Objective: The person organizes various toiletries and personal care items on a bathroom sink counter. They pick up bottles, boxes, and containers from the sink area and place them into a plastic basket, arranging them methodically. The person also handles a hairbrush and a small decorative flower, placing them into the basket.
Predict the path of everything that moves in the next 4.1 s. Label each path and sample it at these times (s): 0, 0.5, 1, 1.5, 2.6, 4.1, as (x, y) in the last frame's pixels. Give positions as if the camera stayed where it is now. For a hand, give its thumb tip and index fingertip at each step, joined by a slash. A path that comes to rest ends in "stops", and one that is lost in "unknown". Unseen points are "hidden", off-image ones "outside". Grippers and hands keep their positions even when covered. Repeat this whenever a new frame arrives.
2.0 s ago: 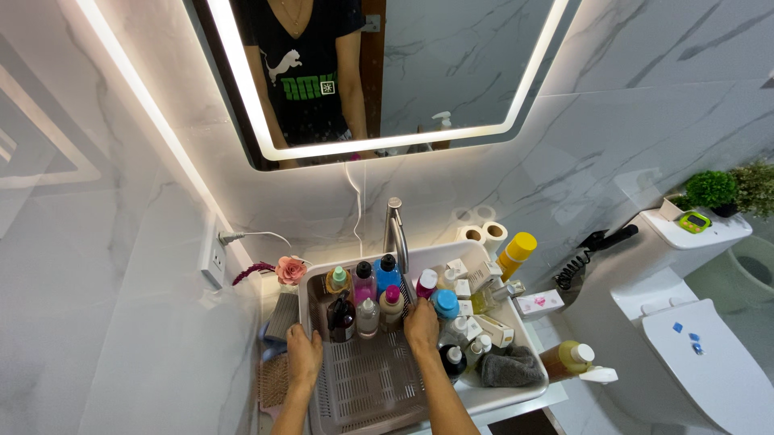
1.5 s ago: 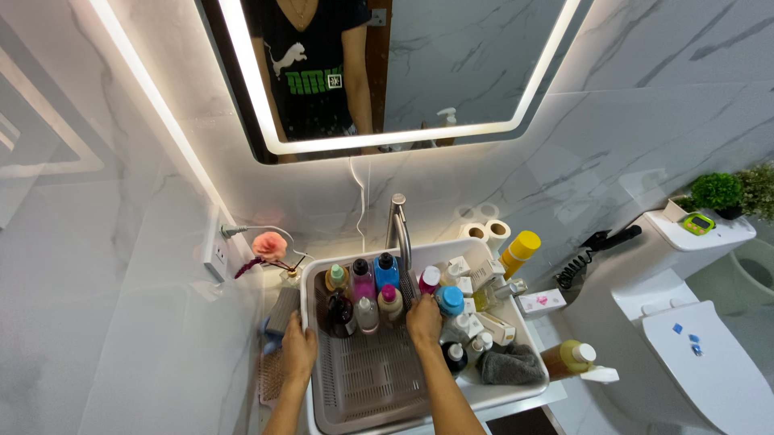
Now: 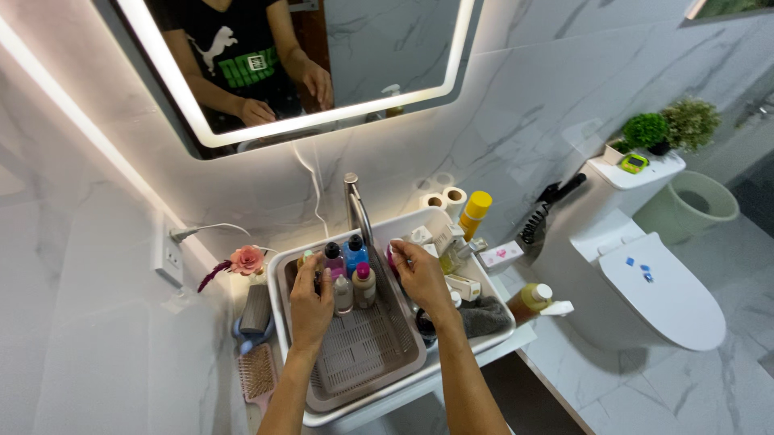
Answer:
clear bottle of pale yellow liquid: hidden hidden hidden hidden (416, 243) (392, 261)
left hand: (328, 269)/(320, 253) (398, 239)/(394, 247) (449, 222)/(446, 221) (442, 209)/(438, 210) (382, 234)/(378, 233) (321, 284)/(308, 272)
right hand: (394, 254)/(394, 243) (474, 239)/(473, 230) (527, 224)/(523, 215) (492, 222)/(490, 215) (412, 236)/(412, 230) (386, 243)/(384, 237)

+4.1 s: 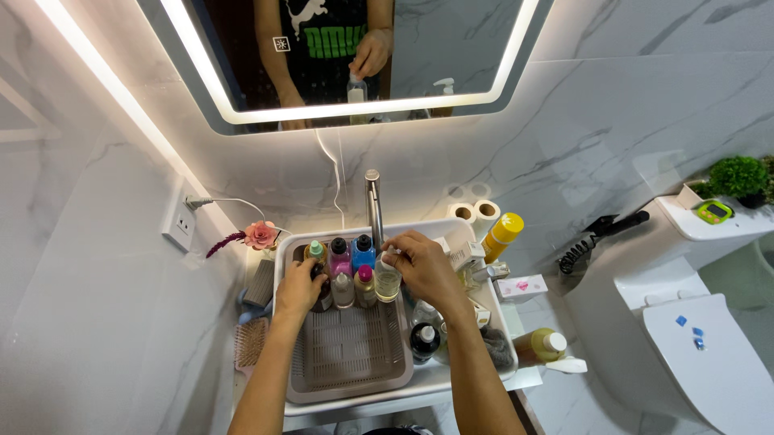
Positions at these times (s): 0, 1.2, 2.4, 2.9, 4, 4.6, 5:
beige bottle with magenta cap: (365, 286) (369, 290) (326, 304) (312, 317) (313, 324) (314, 313) (314, 313)
clear bottle of pale yellow liquid: (387, 277) (391, 278) (366, 291) (355, 301) (359, 302) (370, 288) (370, 288)
left hand: (324, 277)/(315, 262) (370, 274)/(374, 261) (325, 297)/(324, 283) (315, 305)/(308, 296) (322, 306)/(317, 296) (338, 261)/(333, 242) (356, 243)/(356, 237)
right hand: (384, 257)/(385, 249) (392, 260)/(394, 252) (366, 274)/(366, 254) (348, 273)/(351, 257) (342, 295)/(346, 282) (383, 268)/(387, 251) (413, 252)/(417, 237)

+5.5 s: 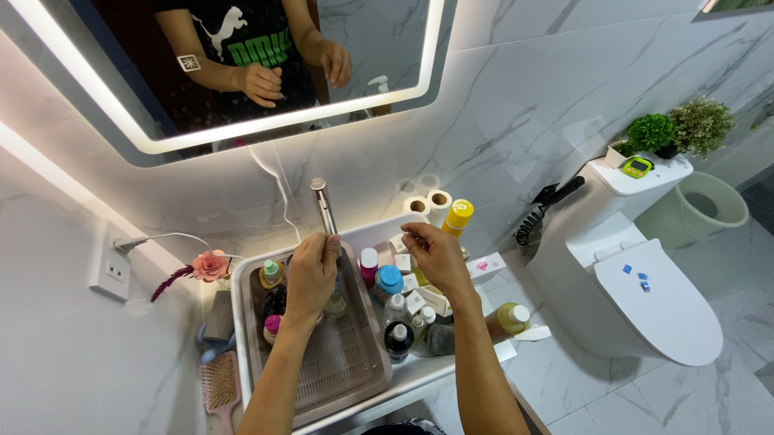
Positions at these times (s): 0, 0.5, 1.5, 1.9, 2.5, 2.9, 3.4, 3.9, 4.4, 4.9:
clear bottle with white cap: (395, 308) (395, 308) (397, 306) (392, 287) (322, 319) (302, 336) stops
left hand: (340, 238)/(331, 253) (355, 238)/(349, 237) (349, 247)/(345, 244) (329, 252)/(326, 248) (274, 278)/(272, 271) (252, 291)/(251, 284) (256, 304)/(254, 295) (288, 322)/(290, 308) (309, 304)/(314, 289) (309, 299)/(312, 293)
right hand: (403, 240)/(404, 229) (402, 256)/(404, 252) (395, 302)/(391, 292) (395, 275)/(393, 263) (316, 312)/(314, 299) (297, 325)/(297, 315) (299, 330)/(296, 318) (330, 295)/(327, 284) (324, 293)/(326, 280) (328, 289)/(331, 279)

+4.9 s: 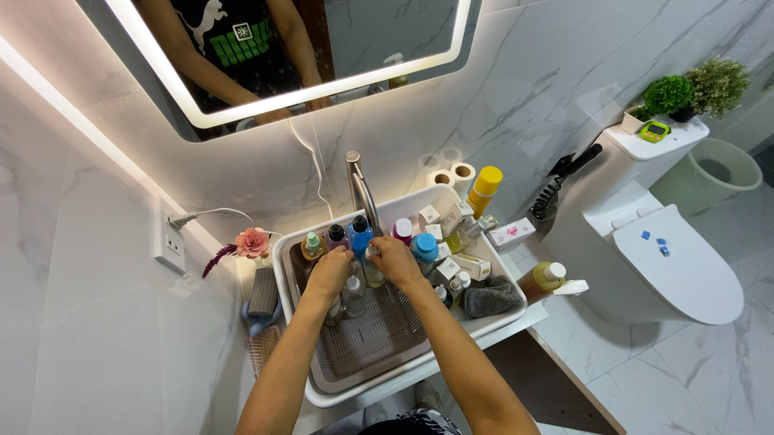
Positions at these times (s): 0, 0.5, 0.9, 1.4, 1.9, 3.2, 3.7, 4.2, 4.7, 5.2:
left hand: (349, 267)/(351, 262) (343, 260)/(342, 252) (330, 298)/(330, 285) (327, 293)/(323, 288) (328, 295)/(324, 284) (433, 252)/(428, 249) (431, 259)/(429, 254) (411, 267)/(405, 264) (395, 274)/(389, 269) (368, 281)/(365, 277)
right hand: (368, 255)/(370, 246) (371, 269)/(369, 258) (352, 289)/(341, 277) (341, 285)/(348, 278) (340, 289)/(348, 276) (467, 244)/(469, 237) (465, 260)/(462, 255) (439, 289)/(434, 274) (442, 289)/(441, 283) (443, 268)/(440, 257)

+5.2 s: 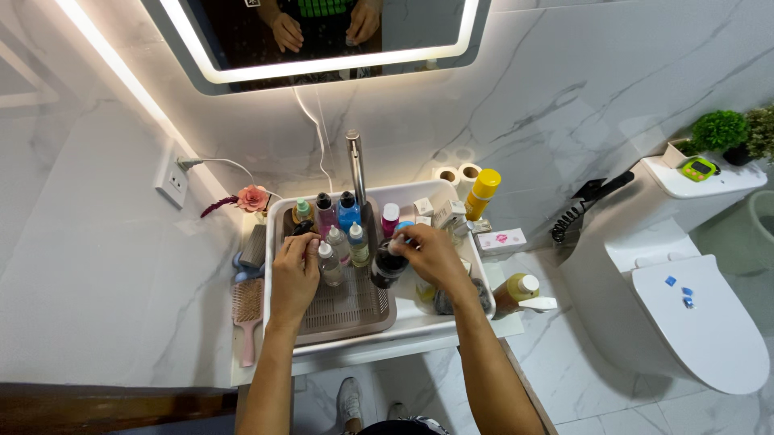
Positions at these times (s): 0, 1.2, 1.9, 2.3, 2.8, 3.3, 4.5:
black bottle with white cap: (388, 263) (301, 297) stops
small yellowish bottle with white cap: (424, 290) (424, 290) (424, 290) (424, 290) (424, 290) (425, 280) (405, 258)
left hand: (316, 240)/(317, 237) (250, 259)/(251, 255) (285, 249)/(285, 244) (325, 239)/(323, 241) (376, 233)/(372, 238) (388, 237)/(389, 232) (323, 228)/(324, 217)
right hand: (395, 247)/(397, 238) (296, 284)/(296, 276) (308, 262)/(310, 252) (363, 238)/(365, 230) (428, 241)/(430, 234) (430, 275)/(432, 265) (406, 255)/(413, 245)

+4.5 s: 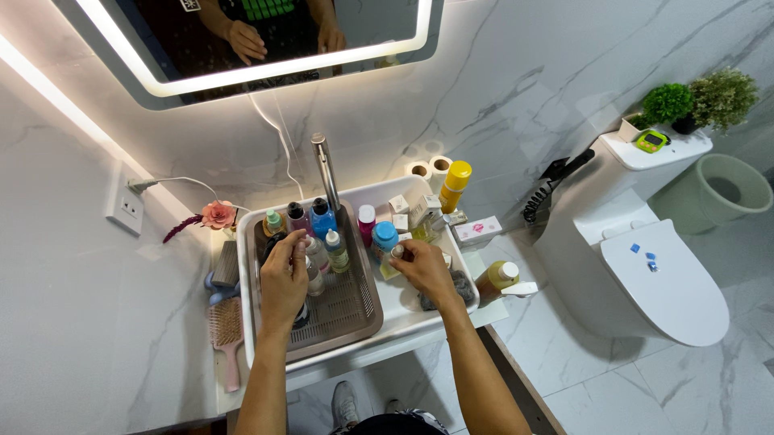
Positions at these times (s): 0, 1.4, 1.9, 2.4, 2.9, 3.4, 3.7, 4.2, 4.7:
small yellowish bottle with white cap: (391, 263) (291, 328) (287, 332) stops
left hand: (303, 243)/(303, 232) (228, 286)/(230, 275) (228, 287)/(229, 276) (238, 286)/(237, 275) (258, 278)/(256, 271) (334, 263)/(332, 264) (371, 260)/(368, 264) (391, 242)/(390, 238) (404, 227)/(403, 222)
right hand: (391, 260)/(397, 249) (289, 328)/(296, 318) (281, 335)/(291, 324) (286, 340)/(301, 328) (297, 302)/(305, 289) (369, 262)/(371, 252) (424, 255)/(424, 245) (454, 235)/(456, 226) (459, 227)/(461, 221)

